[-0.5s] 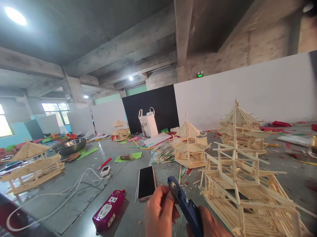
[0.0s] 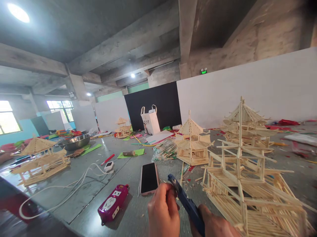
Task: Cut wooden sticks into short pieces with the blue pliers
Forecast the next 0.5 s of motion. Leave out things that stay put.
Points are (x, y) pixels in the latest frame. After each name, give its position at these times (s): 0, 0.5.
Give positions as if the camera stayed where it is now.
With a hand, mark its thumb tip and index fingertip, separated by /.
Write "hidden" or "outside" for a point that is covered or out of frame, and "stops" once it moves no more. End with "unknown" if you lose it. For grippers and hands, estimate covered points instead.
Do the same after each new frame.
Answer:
left hand: (171, 190)/(176, 194) (180, 202)/(179, 215)

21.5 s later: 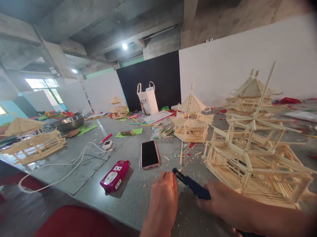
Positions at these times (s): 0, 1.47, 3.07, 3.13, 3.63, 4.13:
blue pliers: (192, 185) (193, 189) hidden (202, 186) (197, 185) (195, 185)
left hand: (172, 177)/(177, 182) (167, 185)/(175, 186) (175, 172)/(176, 188) stops
right hand: (203, 202)/(204, 205) (203, 210)/(208, 222) unknown

